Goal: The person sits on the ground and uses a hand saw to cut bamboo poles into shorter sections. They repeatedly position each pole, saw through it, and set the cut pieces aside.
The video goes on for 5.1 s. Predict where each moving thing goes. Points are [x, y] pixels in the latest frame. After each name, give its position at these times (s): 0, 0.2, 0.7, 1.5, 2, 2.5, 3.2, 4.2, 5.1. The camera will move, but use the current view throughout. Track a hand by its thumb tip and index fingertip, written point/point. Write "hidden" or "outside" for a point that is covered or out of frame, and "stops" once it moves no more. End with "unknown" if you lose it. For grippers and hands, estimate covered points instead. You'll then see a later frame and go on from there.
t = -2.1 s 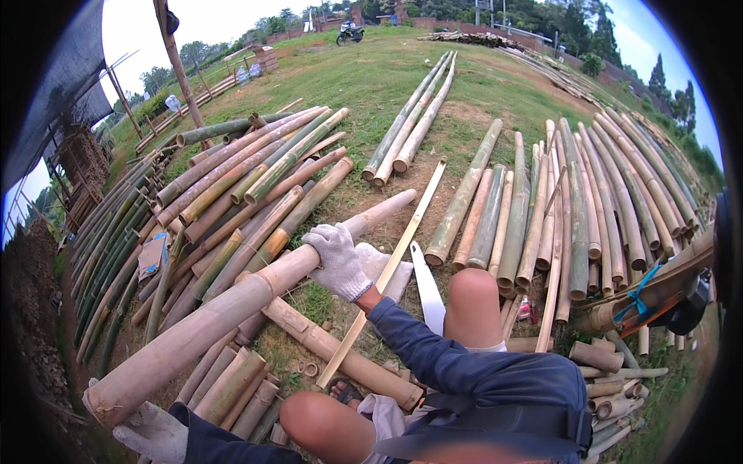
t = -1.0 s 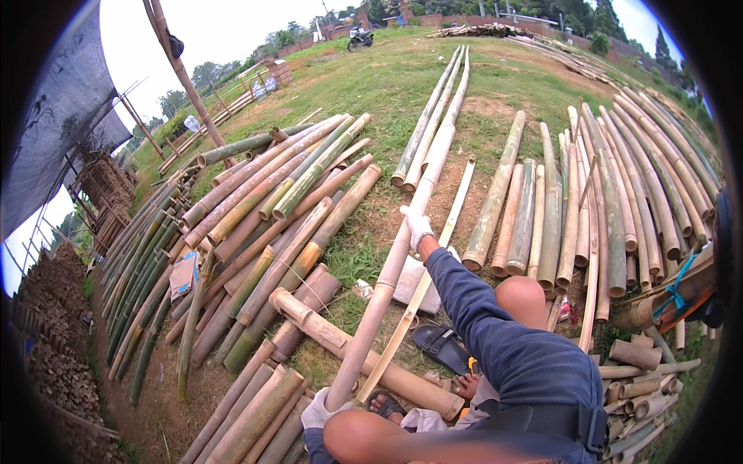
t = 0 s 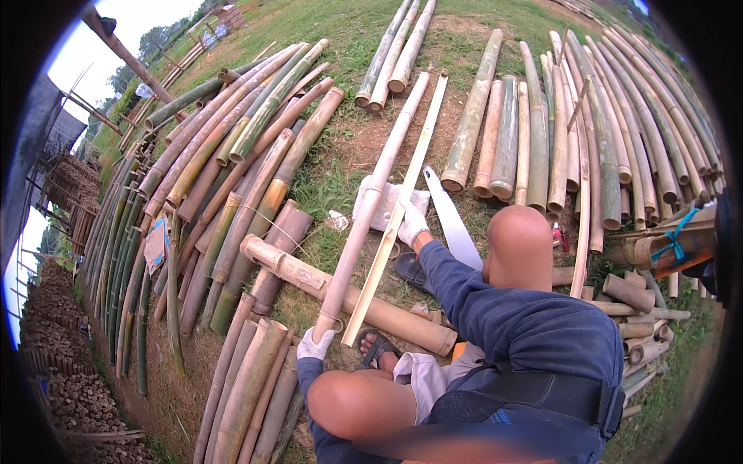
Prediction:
pale bamboo pole: [369, 203] [375, 202] [368, 204] [365, 210] [364, 210] [370, 206] [368, 205] [382, 198] [386, 182]
thin split bamboo strip: [399, 206] [409, 206] [399, 204] [372, 195] [381, 207] [373, 195] [370, 196] [378, 193] [377, 186]
left hand: [333, 332]/[316, 327] [332, 330]/[328, 329] [318, 323]/[326, 326] [316, 332]/[313, 331] [316, 332]/[315, 331] [322, 325]/[302, 327] [343, 325]/[322, 312] [352, 298]/[331, 282] [342, 287]/[328, 274]
right hand: [400, 198]/[396, 202] [402, 190]/[401, 191] [382, 205]/[405, 195] [358, 207]/[385, 193] [369, 208]/[390, 197] [354, 218]/[385, 194] [352, 218]/[383, 194] [369, 195]/[371, 199] [459, 267]/[451, 221]

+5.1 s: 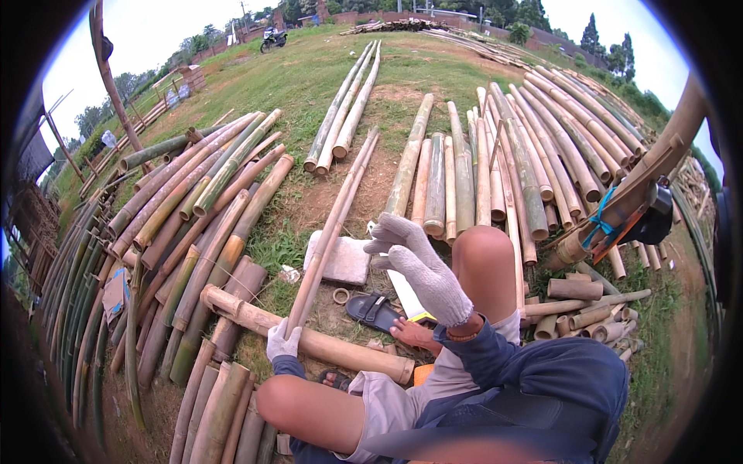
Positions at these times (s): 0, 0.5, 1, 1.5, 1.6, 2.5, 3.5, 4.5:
pale bamboo pole: [333, 232] [331, 230] [330, 233] [330, 237] [329, 239] [320, 265] stops
thin split bamboo strip: [326, 229] [322, 226] [323, 227] [321, 230] [321, 234] [309, 264] stops
hand saw with black and yellow handle: [409, 296] [409, 296] [409, 296] [409, 296] [409, 296] [474, 230] [323, 364] [302, 368]
left hand: [299, 329]/[284, 319] [292, 331]/[278, 325] [296, 337]/[281, 332] [305, 346]/[281, 334] [305, 346]/[282, 333] [282, 370]/[269, 362] [297, 364]/[280, 364] [296, 365]/[285, 367]
right hand: [398, 255]/[387, 227] [452, 313]/[456, 308] [437, 337]/[444, 331] [443, 338]/[449, 331] [447, 337]/[454, 329] [512, 268]/[518, 255] [345, 387]/[335, 371] [330, 385]/[321, 368]

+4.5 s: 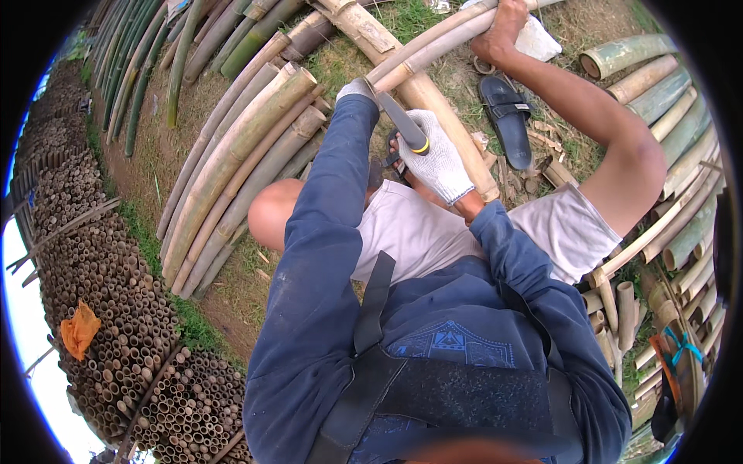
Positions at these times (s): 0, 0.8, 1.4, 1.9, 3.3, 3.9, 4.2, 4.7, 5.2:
pale bamboo pole: [485, 20] [481, 12] [482, 12] [459, 21] [454, 23] [469, 14] [478, 9] [465, 15] [433, 37]
thin split bamboo strip: [478, 9] [462, 5] [458, 6] [437, 16] [429, 20] [444, 12] [454, 7] [439, 14] [410, 34]
hand saw with black and yellow handle: [384, 101] [424, 142] [432, 149] [427, 142] [416, 130] [380, 67] [407, 101] [408, 124] [427, 141]
left hand: [379, 94]/[365, 90] [380, 94]/[369, 85] [380, 96]/[368, 87] [377, 98]/[370, 92] [373, 93]/[368, 82] [379, 98]/[368, 88] [381, 93]/[364, 82] [377, 90]/[355, 78] [376, 88]/[363, 82]
right hand: [403, 153]/[408, 127] [458, 209]/[462, 181] [470, 229]/[473, 200] [458, 215]/[463, 186] [459, 213]/[460, 176] [398, 120]/[404, 89] [440, 168]/[444, 137] [443, 196]/[449, 160] [477, 240]/[480, 202]

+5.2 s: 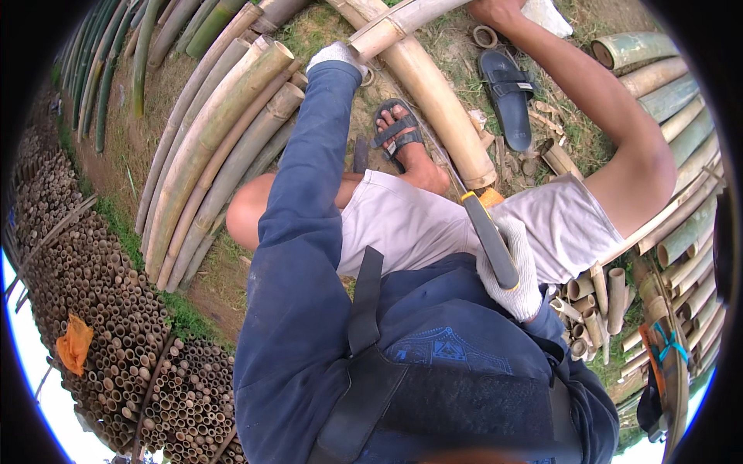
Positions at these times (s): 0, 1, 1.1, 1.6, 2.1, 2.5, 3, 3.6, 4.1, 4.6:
pale bamboo pole: [430, 9] [414, 15] [426, 10] [424, 11] [424, 10] [416, 12] [435, 4] outside [434, 5] [418, 13]
thin split bamboo strip: [404, 5] [391, 10] [403, 5] [399, 6] [400, 4] [395, 6] [403, 4] outside [410, 1] [399, 6]
hand saw with black and yellow handle: [457, 183] [472, 198] [479, 205] [474, 195] [461, 174] [390, 81] [403, 94] [402, 89] [425, 113] [459, 161]
right hand: [480, 246]/[487, 209] [494, 263]/[501, 230] [501, 267]/[507, 235] [499, 260]/[504, 228] [487, 241]/[490, 209] [421, 147]/[425, 113] [439, 162]/[439, 127] [438, 156]/[440, 129] [454, 181]/[458, 145] [488, 228]/[493, 194]

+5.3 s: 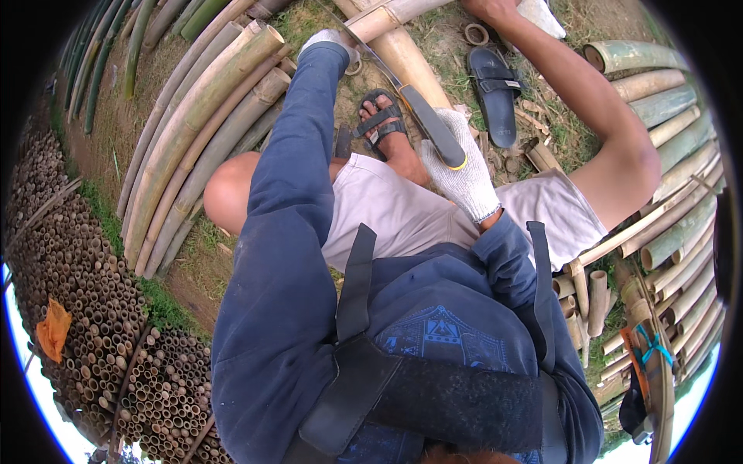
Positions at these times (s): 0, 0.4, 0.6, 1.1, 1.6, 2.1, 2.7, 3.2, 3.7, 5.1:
pale bamboo pole: [412, 8] [426, 3] [400, 14] [390, 15] [390, 17] [393, 18] [378, 25] [382, 22] [404, 12] outside
thin split bamboo strip: [383, 5] [391, 2] [374, 10] [370, 8] [366, 12] [369, 13] [360, 17] [364, 15] [386, 3] outside
hand saw with black and yellow handle: [401, 86] [417, 115] [397, 82] [396, 84] [393, 75] [411, 102] [394, 81] [404, 93] [422, 122] [429, 111]
right hand: [425, 153]/[433, 120] [450, 186]/[454, 154] [430, 153]/[433, 123] [423, 149]/[429, 114] [422, 140]/[427, 107] [438, 167]/[443, 132] [421, 145]/[425, 113] [434, 159]/[438, 124] [451, 186]/[454, 152] [467, 176]/[466, 156]

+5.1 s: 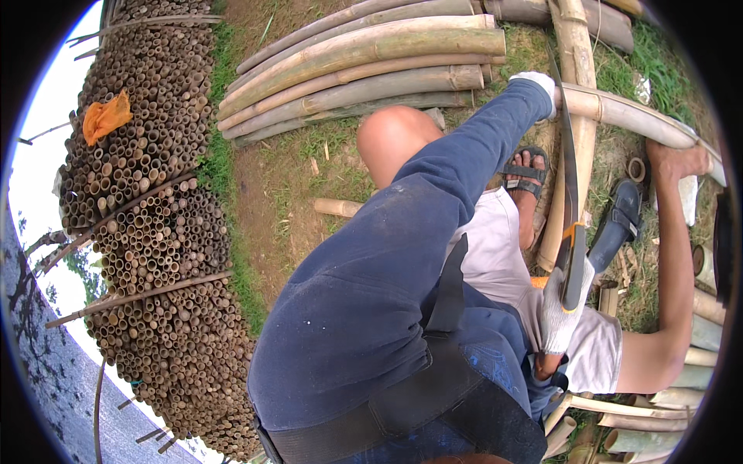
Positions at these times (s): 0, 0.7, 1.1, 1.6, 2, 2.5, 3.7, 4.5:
pale bamboo pole: [668, 132] [638, 124] [588, 102] [596, 106] [602, 104] [694, 152] stops
thin split bamboo strip: [670, 122] [601, 94] [588, 90] [594, 93] [602, 95] [702, 150] stops
hand saw with black and yellow handle: [571, 203] [557, 273] [565, 182] [560, 224] [557, 222] [563, 187] [593, 222] [594, 197]
short bamboo ring offcut: hidden hidden hidden hidden hidden [524, 78] [544, 88] [514, 77]
left hand: [549, 108]/[543, 95] [546, 102]/[538, 89] [540, 103]/[536, 92] [546, 105]/[541, 91] [548, 99]/[540, 87] [529, 94]/[521, 75] [564, 106]/[547, 83] [562, 87]/[554, 110]
right hand: [559, 273]/[570, 258] [536, 333]/[556, 319] [546, 248]/[568, 232] [531, 291]/[551, 276] [526, 292]/[546, 282] [539, 256]/[555, 237] [550, 301]/[574, 293] [569, 285]/[588, 280]

